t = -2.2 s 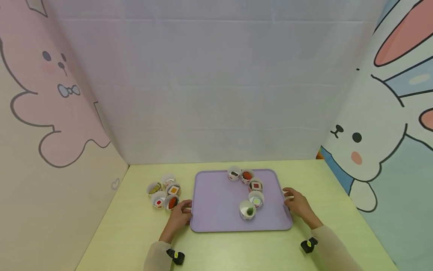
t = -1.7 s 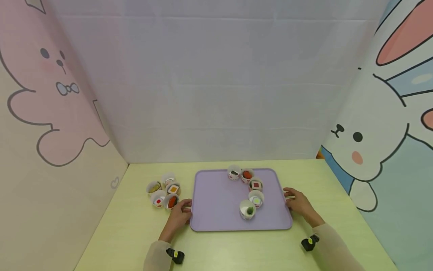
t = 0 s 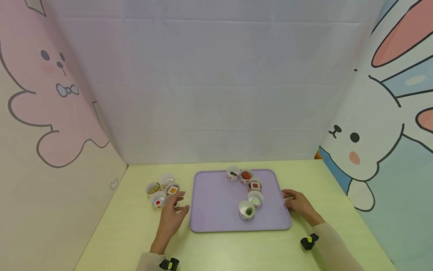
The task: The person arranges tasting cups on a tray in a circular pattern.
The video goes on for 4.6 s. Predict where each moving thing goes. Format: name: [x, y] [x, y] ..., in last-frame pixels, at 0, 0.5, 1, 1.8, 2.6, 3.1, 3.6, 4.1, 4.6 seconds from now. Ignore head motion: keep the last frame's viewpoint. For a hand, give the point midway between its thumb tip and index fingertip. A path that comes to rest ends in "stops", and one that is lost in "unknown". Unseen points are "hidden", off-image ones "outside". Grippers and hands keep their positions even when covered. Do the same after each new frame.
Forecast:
paper cup with red-orange sushi: [172, 203] [172, 203] [171, 203] [171, 203] [171, 203] [172, 204] [174, 203] [178, 202] [183, 203]
left hand: [186, 200] [173, 196] [169, 199] [168, 202] [167, 203] [168, 204] [170, 203] [175, 202] [180, 203]

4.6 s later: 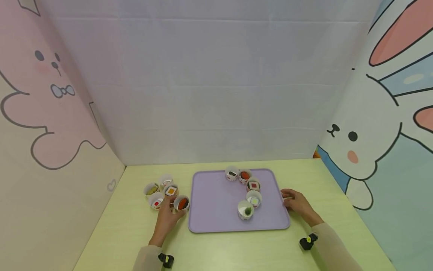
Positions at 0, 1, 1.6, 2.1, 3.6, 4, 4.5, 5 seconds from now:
paper cup with red-orange sushi: [182, 204] [182, 207] [181, 209] [180, 209] [208, 200] [216, 205] [223, 207] [227, 208]
left hand: [179, 204] [182, 207] [182, 211] [182, 212] [209, 202] [218, 206] [224, 208] [227, 209]

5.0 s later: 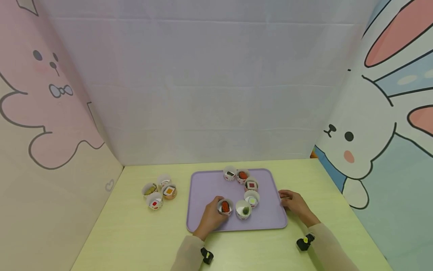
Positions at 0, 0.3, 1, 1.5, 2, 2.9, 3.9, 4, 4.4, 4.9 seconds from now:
left hand: [225, 209] [227, 209] [227, 208] [219, 203] [203, 198] [168, 191] [150, 198] [150, 198] [151, 199] [153, 199]

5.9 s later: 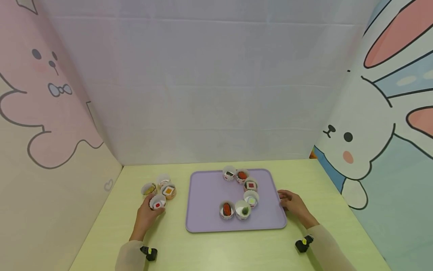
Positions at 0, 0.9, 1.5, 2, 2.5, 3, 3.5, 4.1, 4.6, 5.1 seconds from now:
paper cup with red-centered white sushi: [158, 203] [155, 203] [157, 196] [167, 190] [185, 188] [200, 194] [209, 200] [214, 202] stops
left hand: [157, 202] [154, 201] [157, 194] [168, 189] [186, 187] [202, 193] [211, 198] [215, 202] stops

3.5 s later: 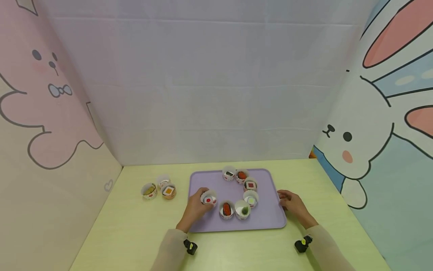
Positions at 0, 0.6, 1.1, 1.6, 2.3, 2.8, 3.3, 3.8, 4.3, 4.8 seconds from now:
left hand: [210, 198] [214, 202] [214, 204] [215, 202] [213, 203] [202, 194] [180, 185] [157, 182] [147, 184] [146, 188]

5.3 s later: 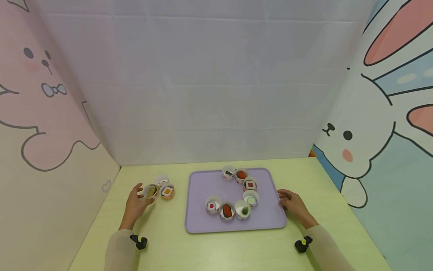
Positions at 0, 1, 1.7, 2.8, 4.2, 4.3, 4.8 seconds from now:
paper cup with yellow sushi: [150, 192] [152, 193] [150, 194] [165, 177] [199, 180] [201, 181] [206, 186]
left hand: [146, 191] [153, 194] [150, 195] [167, 178] [201, 180] [202, 181] [207, 187]

